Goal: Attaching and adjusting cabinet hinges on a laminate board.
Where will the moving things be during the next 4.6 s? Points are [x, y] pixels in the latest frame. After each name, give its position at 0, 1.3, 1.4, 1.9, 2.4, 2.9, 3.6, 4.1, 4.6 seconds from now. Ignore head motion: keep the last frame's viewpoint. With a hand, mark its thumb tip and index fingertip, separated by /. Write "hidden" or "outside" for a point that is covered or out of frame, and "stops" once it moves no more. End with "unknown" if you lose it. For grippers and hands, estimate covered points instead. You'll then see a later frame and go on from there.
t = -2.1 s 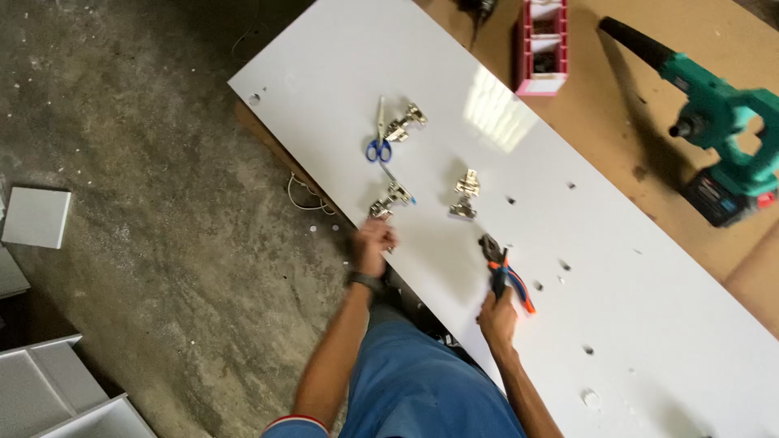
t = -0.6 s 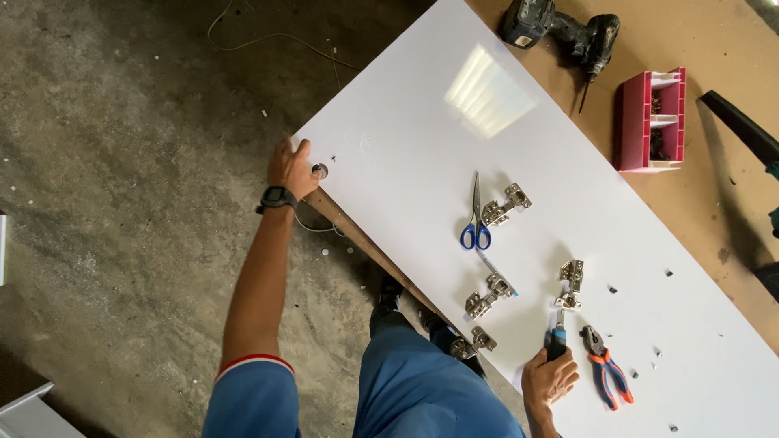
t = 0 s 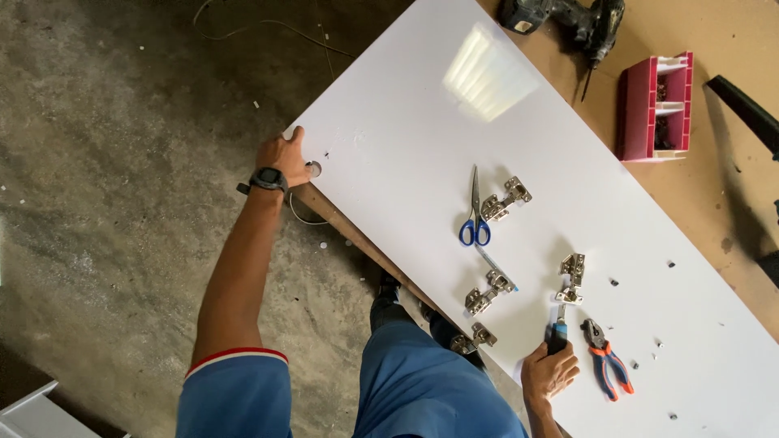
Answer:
orange and blue pliers: [605, 356] [605, 356] [605, 356] [604, 333] [586, 332] [313, 161] [262, 125] [275, 126] [271, 130]
blue and black utility knife: [557, 335] [547, 329] [528, 313] [558, 323] stops
left hand: [307, 168]/[298, 136] [302, 169]/[300, 143] [301, 168]/[296, 143] [308, 154]/[293, 130] [312, 149]/[308, 136] [331, 144]/[331, 122] [337, 154]/[333, 132] [337, 152]/[336, 127] [341, 157]/[339, 134]
right hand: [542, 347]/[570, 345] [533, 342]/[556, 335] [517, 327]/[539, 318] [581, 345]/[611, 334] [589, 332]/[574, 318] [327, 229]/[346, 189] [310, 194]/[334, 180] [314, 194]/[337, 185] [319, 187]/[344, 190]

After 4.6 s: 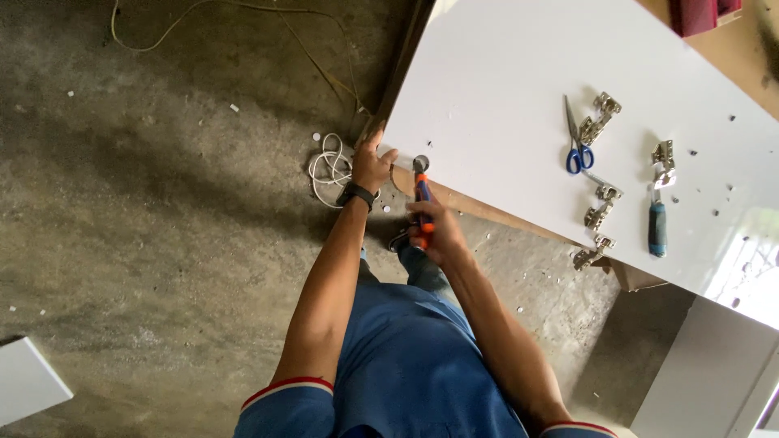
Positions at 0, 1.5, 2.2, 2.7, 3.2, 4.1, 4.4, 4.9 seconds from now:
orange and blue pliers: [424, 204] [444, 200] [434, 185] [481, 191] [652, 257] [655, 212] [641, 206] [634, 204]
metal cabinet hinge: [599, 118] [599, 118] [599, 118] [599, 118] [599, 118] [596, 140] [422, 205] [371, 169]
left hand: [399, 151]/[382, 125] [401, 153]/[391, 124] [393, 142]/[381, 115] [383, 139]/[375, 117] [402, 143]/[353, 105] [593, 143]/[576, 137] [410, 200]/[408, 199] [357, 155]/[354, 152]
right hand: [423, 204]/[433, 190] [437, 201]/[436, 202] [417, 190]/[416, 180] [442, 187]/[436, 173] [554, 251]/[604, 248] [581, 222]/[616, 202] [582, 221]/[619, 204] [588, 219]/[623, 202]

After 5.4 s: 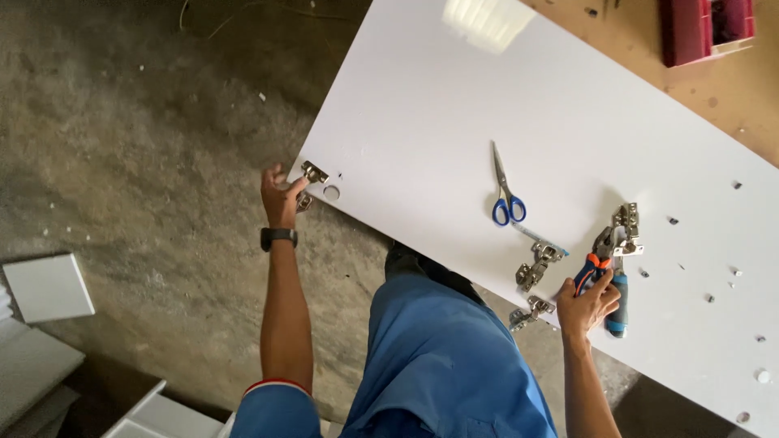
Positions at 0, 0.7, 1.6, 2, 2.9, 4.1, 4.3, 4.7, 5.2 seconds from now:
orange and blue pliers: [598, 264] [594, 258] [592, 265] [603, 264] [603, 264] [652, 286] [629, 293] [645, 303] [706, 349]
metal cabinet hinge: [309, 184] [331, 196] [341, 201] [354, 202] stops
pink parts bin: [707, 27] [707, 27] [707, 27] [707, 27] [707, 27] outside outside [761, 4] [657, 173]
left hand: [303, 177]/[279, 164] [334, 188]/[324, 210] [327, 186]/[323, 193] [291, 190]/[258, 188] [515, 234]/[504, 226] [673, 8]/outside outside/[629, 3] [657, 46]/[634, 24] [578, 186]/[560, 168]
right hand: [568, 285]/[613, 275] [570, 280]/[615, 269] [563, 286]/[602, 271] [606, 250]/[636, 244] [617, 272]/[635, 260] [620, 309]/[614, 291] [600, 316]/[599, 301] [614, 326]/[614, 307] [667, 364]/[666, 343]

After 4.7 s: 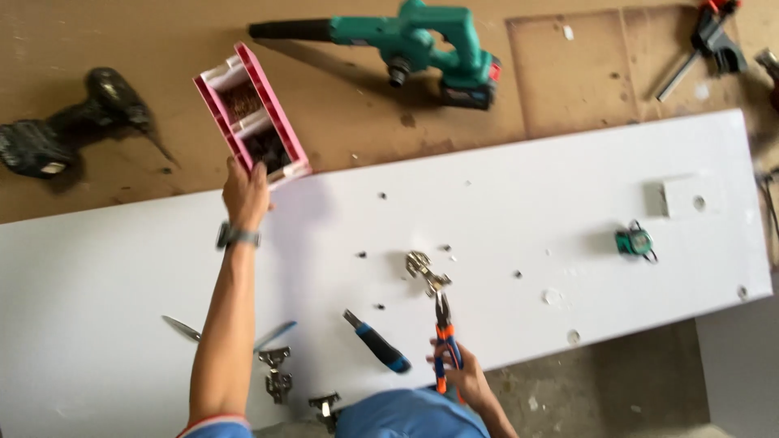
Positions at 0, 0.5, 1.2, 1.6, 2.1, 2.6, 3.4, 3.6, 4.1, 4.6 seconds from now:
orange and blue pliers: [446, 342] [515, 350] [491, 340] [523, 372] [566, 399] [577, 411] [598, 416] [596, 420] [597, 424] [585, 407]
pink parts bin: [252, 119] [337, 253] [368, 291] stops
small black plastic piece: hidden hidden hidden [477, 348] [574, 416] [584, 422] [577, 421] [575, 427] [565, 402] [559, 398]
left hand: [259, 163]/[238, 156] [329, 278]/[307, 274] [342, 268]/[330, 261] [465, 345]/[477, 350] [566, 416]/[579, 411] [577, 420]/[592, 420] [571, 425]/[569, 423] [569, 426]/[560, 415] [559, 410]/[557, 402] [568, 425]/[566, 416]
right hand: [447, 375]/[438, 354] [512, 377]/[500, 354] [493, 376]/[474, 348] [515, 409]/[498, 382] [568, 416]/[556, 389] [579, 430]/[565, 396] outside/[565, 404] outside/[566, 413] outside/[564, 421] [592, 419]/[568, 392]

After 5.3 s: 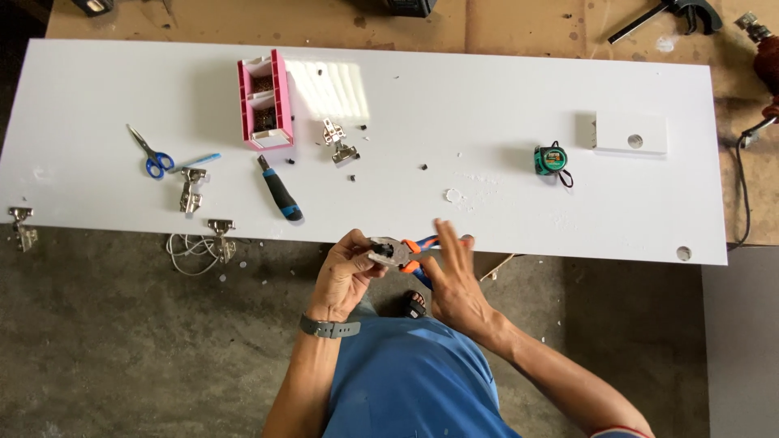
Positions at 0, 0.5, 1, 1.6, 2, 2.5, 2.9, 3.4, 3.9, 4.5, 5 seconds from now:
orange and blue pliers: [409, 255] [408, 261] [395, 260] [395, 256] [401, 257] [370, 248] [365, 248] [360, 253] [360, 260] [377, 267] [356, 252]
small black plastic piece: [383, 249] [384, 255] [369, 250] [346, 246] [335, 244] [341, 235] [341, 236] [340, 242] [331, 249] [323, 243] [326, 243]
left hand: [372, 252]/[369, 244] [370, 259]/[364, 255] [354, 254]/[352, 251] [344, 248]/[345, 228] [331, 247]/[329, 236] [337, 238]/[339, 233] [326, 244]/[332, 241] [326, 246]/[329, 246] [320, 247]/[322, 246] [312, 247]/[323, 234] [321, 247]/[327, 239]
right hand: [454, 278]/[425, 258] [449, 285]/[411, 235] [431, 284]/[391, 236] [410, 290]/[392, 240] [393, 287]/[384, 260] [391, 291]/[380, 229] [397, 281]/[391, 225] [397, 283]/[376, 229] [388, 280]/[366, 245] [395, 297]/[384, 283] [387, 289]/[374, 228]

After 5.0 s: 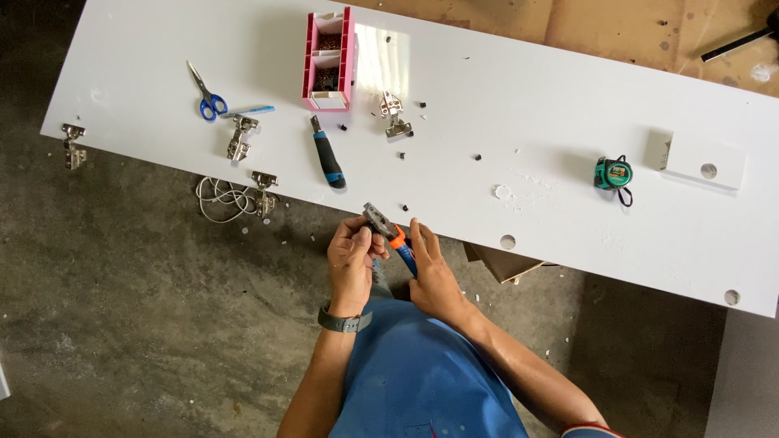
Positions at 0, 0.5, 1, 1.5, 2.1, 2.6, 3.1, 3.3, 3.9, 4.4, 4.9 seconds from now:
orange and blue pliers: [394, 238] [388, 241] [399, 235] [406, 239] [401, 237] [396, 241] [393, 221] [389, 200] [363, 149] [394, 131] [394, 131]
small black plastic piece: [369, 225] [365, 230] [366, 226] [366, 228] [371, 226] [369, 229] [366, 233] [349, 228] [319, 201] [329, 193] hidden
left hand: [364, 229]/[370, 222] [361, 234]/[371, 232] [360, 229]/[367, 225] [357, 229]/[363, 220] [372, 234]/[370, 226] [372, 233]/[367, 229] [362, 233]/[360, 227] [344, 227]/[345, 223] [314, 198]/[316, 190] [326, 191]/[328, 193] [459, 243]/[461, 242]
right hand: [419, 281]/[417, 218] [420, 278]/[406, 226] [423, 266]/[407, 233] [412, 277]/[403, 238] [413, 270]/[413, 220] [409, 283]/[409, 226] [389, 263]/[395, 237] [385, 237]/[398, 211] [371, 191]/[389, 153] [372, 183]/[377, 165] [527, 258]/[512, 239]

